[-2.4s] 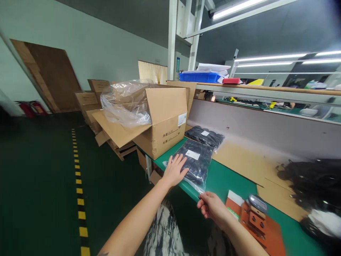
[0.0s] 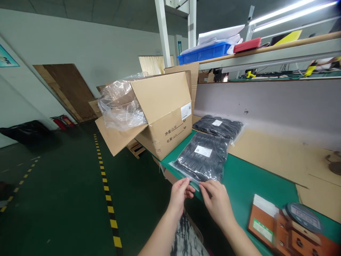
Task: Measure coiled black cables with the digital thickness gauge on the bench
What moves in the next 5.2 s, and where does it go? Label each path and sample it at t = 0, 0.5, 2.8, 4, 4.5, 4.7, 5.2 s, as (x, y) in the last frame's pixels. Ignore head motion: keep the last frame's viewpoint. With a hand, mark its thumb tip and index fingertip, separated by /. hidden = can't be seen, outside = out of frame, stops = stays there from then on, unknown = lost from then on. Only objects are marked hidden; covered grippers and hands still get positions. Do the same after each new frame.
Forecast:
right hand: (201, 186)/(199, 186) (201, 186)/(199, 186) (189, 179)/(190, 180) (192, 175)/(191, 178) (192, 175)/(189, 175) (194, 176)/(188, 170) (204, 185)/(200, 176)

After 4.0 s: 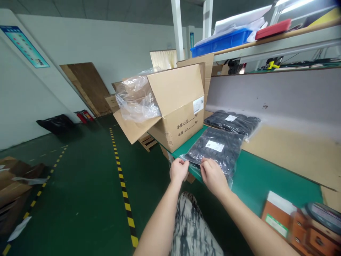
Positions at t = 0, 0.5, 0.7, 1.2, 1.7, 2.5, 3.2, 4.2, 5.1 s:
left hand: (186, 161)/(184, 165) (182, 157)/(180, 151) (182, 156)/(181, 153) (181, 155)/(179, 151) (206, 171)/(209, 172) (213, 171)/(216, 171) (208, 158)/(210, 156) (186, 151)/(185, 153) (207, 173)/(205, 167)
right hand: (202, 166)/(201, 169) (203, 166)/(199, 166) (205, 167)/(198, 162) (215, 176)/(211, 168) (203, 189)/(205, 176) (208, 195)/(214, 178) (211, 194)/(223, 177) (209, 196)/(221, 177) (211, 184)/(228, 181)

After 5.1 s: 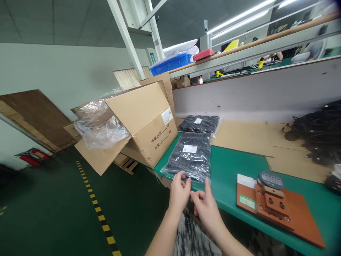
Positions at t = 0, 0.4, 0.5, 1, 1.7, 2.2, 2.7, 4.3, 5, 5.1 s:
stack of coiled black cables: hidden (192, 173) (192, 173) (188, 173) (185, 175) (183, 183) (199, 198) (273, 139) stops
left hand: (188, 179)/(186, 173) (186, 176)/(182, 170) (186, 175)/(182, 169) (183, 172)/(181, 168) (179, 171)/(178, 166) (174, 178)/(172, 176) (187, 207)/(179, 198) (289, 146)/(296, 131) (278, 140)/(281, 135) (277, 139)/(280, 134)
right hand: (193, 189)/(208, 179) (194, 186)/(205, 177) (193, 186)/(205, 176) (188, 176)/(193, 176) (182, 179)/(180, 180) (175, 190)/(175, 192) (208, 205)/(203, 229) (272, 135)/(270, 146) (282, 131)/(282, 138) (289, 134)/(289, 138)

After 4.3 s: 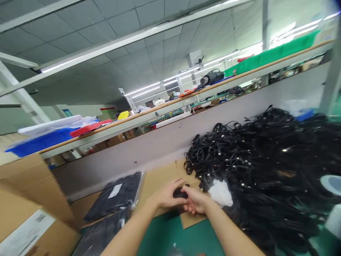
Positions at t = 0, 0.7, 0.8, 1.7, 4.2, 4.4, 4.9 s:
stack of coiled black cables: (180, 193) (183, 188) (182, 188) (189, 190) (187, 198) (187, 198) (183, 198)
left hand: (186, 203)/(186, 180) (186, 188)/(187, 180) (186, 187)/(187, 179) (190, 199)/(190, 178) outside outside outside
right hand: (177, 191)/(179, 206) (181, 182)/(182, 192) (186, 183)/(184, 192) (190, 192)/(190, 181) (196, 197)/(198, 189) (196, 198)/(198, 190) (192, 196)/(193, 187)

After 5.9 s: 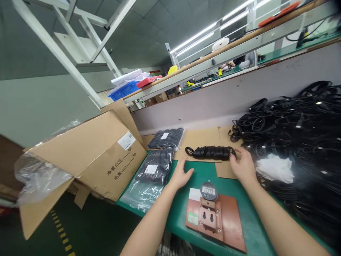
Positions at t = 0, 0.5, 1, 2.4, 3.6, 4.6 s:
single coiled black cable: (190, 151) (190, 151) (189, 153) outside outside outside
left hand: (191, 169)/(187, 156) (162, 184)/(167, 170) (187, 159)/(188, 151) outside outside outside
right hand: (232, 156)/(233, 151) (231, 158)/(232, 153) (229, 157)/(232, 151) outside outside outside

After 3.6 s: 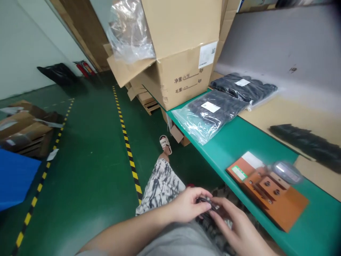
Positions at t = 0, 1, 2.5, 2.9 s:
single coiled black cable: (206, 204) (206, 200) (222, 214) (223, 215)
left hand: (215, 203)/(214, 196) (207, 193)/(214, 193) (235, 214)/(227, 226) (234, 217)/(221, 218)
right hand: (212, 209)/(208, 199) (219, 205)/(214, 193) (235, 206)/(230, 227) (237, 195)/(242, 219)

